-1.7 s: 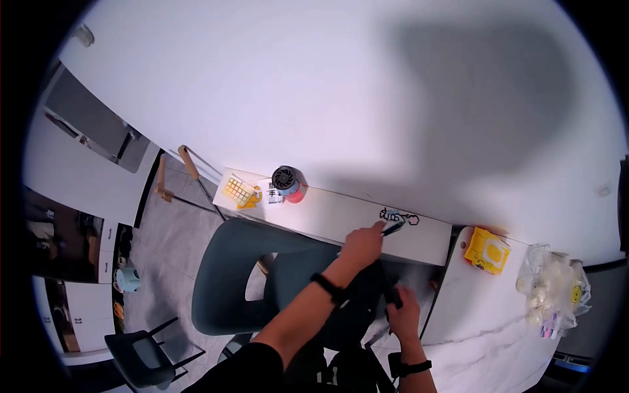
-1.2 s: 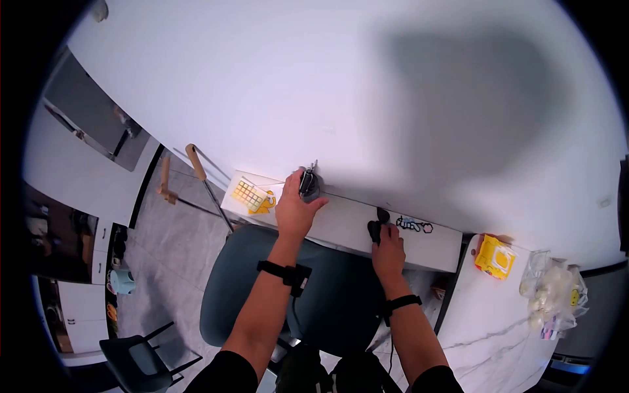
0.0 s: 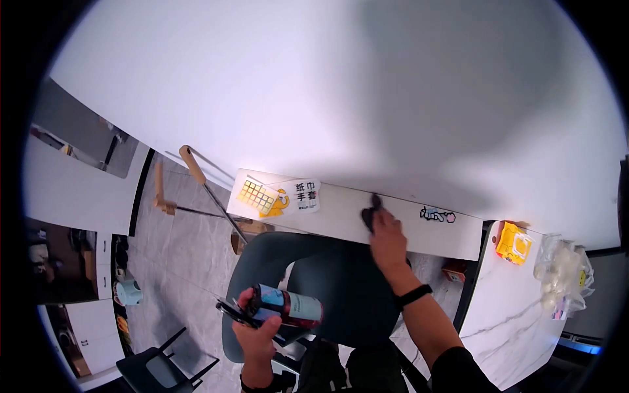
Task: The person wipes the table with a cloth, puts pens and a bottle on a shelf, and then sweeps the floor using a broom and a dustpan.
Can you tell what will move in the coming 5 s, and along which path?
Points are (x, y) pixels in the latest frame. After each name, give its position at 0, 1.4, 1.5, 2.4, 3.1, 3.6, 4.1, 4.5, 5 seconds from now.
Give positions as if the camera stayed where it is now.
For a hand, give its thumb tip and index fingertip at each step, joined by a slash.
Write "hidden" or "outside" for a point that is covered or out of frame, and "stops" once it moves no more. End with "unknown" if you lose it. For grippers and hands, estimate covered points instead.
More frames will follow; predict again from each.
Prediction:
bunch of pens: (239, 315) (265, 339) (268, 343) (367, 194) (343, 316) (390, 335) outside outside outside
red and blue bottle with black lid: (285, 307) (306, 327) (309, 331) (375, 201) stops
dark gray and yellow cloth: (371, 213) (364, 210) (322, 216) (445, 252) (494, 330) (455, 381) outside (492, 387) (522, 353)
left hand: (277, 320)/(251, 291) (306, 343)/(274, 311) (309, 346)/(276, 315) (385, 211)/(363, 184) (358, 322)/(352, 302) (398, 344)/(398, 328) outside outside outside
right hand: (376, 233)/(377, 215) (369, 227)/(371, 214) (331, 231)/(330, 219) (443, 269)/(448, 256) (483, 343)/(493, 334) (444, 391)/(455, 383) outside outside/(492, 387) (514, 359)/(522, 354)

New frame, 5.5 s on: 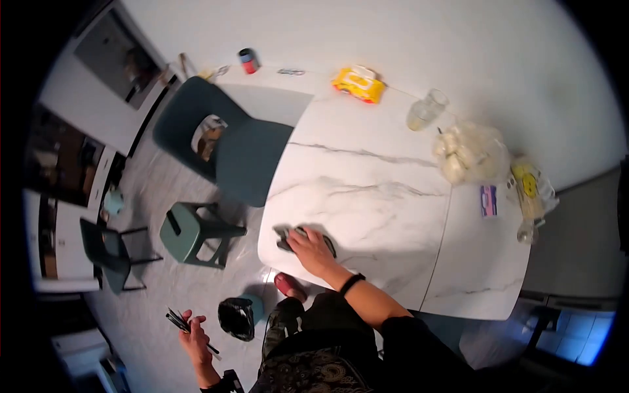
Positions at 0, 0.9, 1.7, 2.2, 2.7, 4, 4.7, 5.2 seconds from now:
bunch of pens: (184, 325) outside outside outside (139, 381) (93, 343) (72, 310) (72, 291)
dark gray and yellow cloth: (300, 240) (292, 265) (193, 351) outside (171, 368) (132, 313) (67, 299) (91, 277)
thin white wrapper: hidden outside outside outside (165, 360) hidden hidden hidden
left hand: (194, 319)/(189, 312) (197, 391)/(198, 387) outside outside (135, 378)/(134, 375) (92, 340)/(91, 338) (72, 308)/(72, 306) (70, 288)/(72, 288)
right hand: (299, 249)/(292, 240) (301, 274)/(293, 262) (199, 357)/(197, 351) outside (175, 375)/(172, 367) (133, 319)/(135, 314) (68, 299)/(66, 297) (91, 280)/(93, 278)

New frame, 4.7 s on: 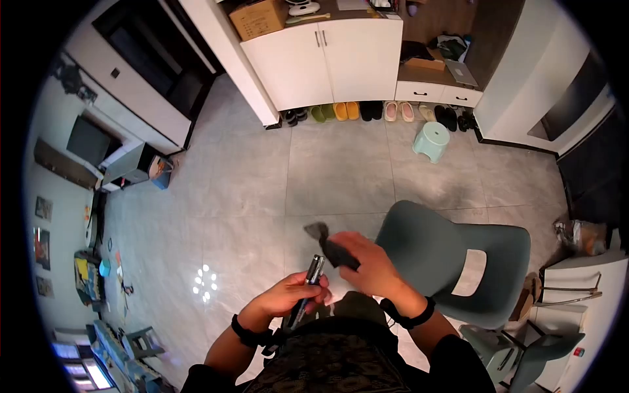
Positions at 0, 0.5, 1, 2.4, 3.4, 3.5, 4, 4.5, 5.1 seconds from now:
bunch of pens: (308, 286) (286, 145) (304, 77) (373, 9) (373, 13) stops
dark gray and yellow cloth: (333, 249) (400, 250) hidden (417, 129) (415, 134) (415, 142) (412, 135) (407, 133) (406, 132)
left hand: (319, 291)/(325, 285) (295, 140)/(297, 146) (310, 75)/(309, 74) (372, 5)/(373, 6) (370, 15)/(365, 9) (367, 16)/(363, 10) (366, 15)/(365, 11) (365, 15)/(366, 10) (382, 19)/(377, 8)
right hand: (343, 267)/(335, 239) (394, 251)/(399, 252) (385, 234)/(389, 239) (411, 127)/(414, 132) (409, 132)/(412, 138) (408, 140)/(410, 146) (407, 134)/(409, 139) (402, 130)/(404, 137) (399, 129)/(402, 135)

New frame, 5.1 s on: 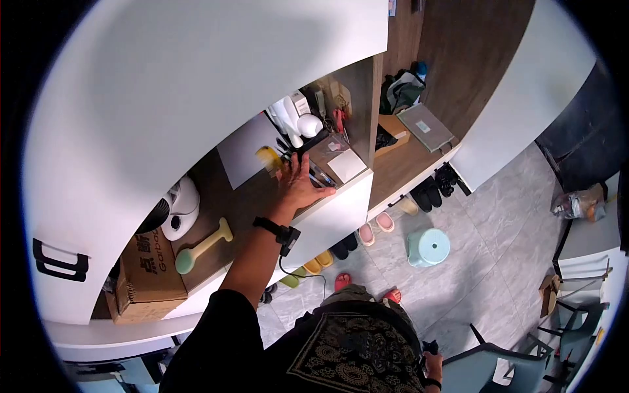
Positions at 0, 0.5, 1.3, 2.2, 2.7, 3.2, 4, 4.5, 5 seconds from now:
bunch of pens: (311, 169) (298, 164) (298, 164) (298, 164) hidden hidden hidden hidden hidden
dark gray and yellow cloth: (430, 348) (433, 349) (426, 357) outside outside outside hidden hidden hidden
small yellow brush: (275, 165) (286, 180) (263, 172) (312, 330) hidden hidden hidden hidden hidden
left hand: (331, 191)/(303, 153) (302, 160)/(273, 142) (305, 187)/(279, 163) outside/(404, 389) outside outside unknown
right hand: (424, 352)/(427, 349) (427, 354)/(429, 352) (420, 363)/(425, 359) outside outside outside unknown

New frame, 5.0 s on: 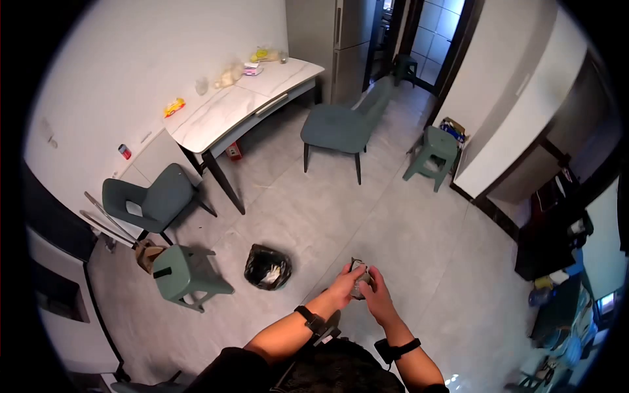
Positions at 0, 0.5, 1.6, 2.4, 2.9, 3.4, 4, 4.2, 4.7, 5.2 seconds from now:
dark gray and yellow cloth: (361, 278) (384, 182) (243, 98) (243, 106) stops
broom: (116, 226) (116, 226) (116, 226) (116, 226) (116, 226) (116, 226) (116, 226) (116, 226) (116, 226) (110, 206)
long-handled dustpan: (146, 252) (146, 252) (146, 252) (146, 252) (146, 252) (146, 252) (146, 252) (146, 252) (146, 252) (86, 217)
left hand: (363, 267)/(363, 266) (379, 166)/(381, 178) (209, 235)/(214, 244) (294, 389)/(294, 383) (193, 385)/(197, 380) (122, 355)/(126, 354) (83, 292)/(85, 292) (76, 280)/(78, 280) (75, 226)/(74, 220) (83, 222)/(84, 214)
right hand: (362, 283)/(370, 269) (383, 179)/(381, 175) (241, 100)/(242, 93) (260, 195)/(264, 193) (293, 250)/(300, 249) (212, 287)/(216, 289) (141, 290)/(147, 292) (134, 278)/(138, 280) (99, 231)/(107, 230) (91, 190)/(94, 198)

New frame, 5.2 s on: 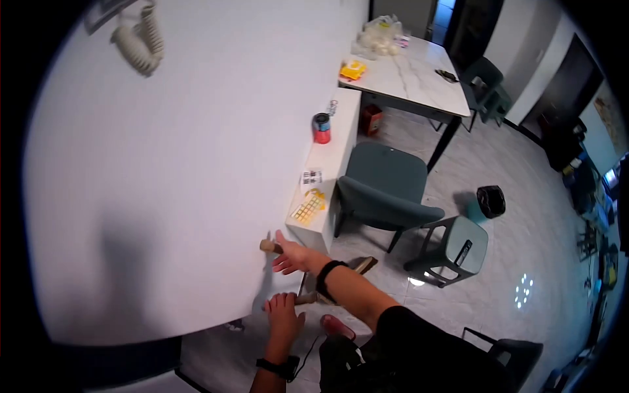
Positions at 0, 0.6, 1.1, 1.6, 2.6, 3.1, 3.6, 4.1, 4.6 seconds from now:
broom: (278, 250) (395, 310) (475, 352) (539, 327) (562, 232) (544, 176) (518, 140) (482, 116) (434, 115)
long-handled dustpan: (310, 298) (385, 297) (504, 321) (560, 285) (567, 171) (537, 134) (523, 137) (515, 132) (492, 132)
left hand: (304, 316)/(294, 298) (334, 315)/(325, 306) (491, 329)/(489, 322) (546, 277)/(543, 271) (563, 180)/(560, 179) (540, 149)/(539, 149) (535, 155)/(534, 157) (536, 152)/(535, 156) (533, 146)/(534, 150)
right hand: (277, 231)/(271, 249) (434, 340)/(426, 332) (518, 377)/(512, 371) (557, 343)/(554, 340) (580, 232)/(578, 231) (569, 177)/(564, 176) (551, 138)/(543, 135) (519, 110)/(509, 106) (464, 104)/(454, 103)

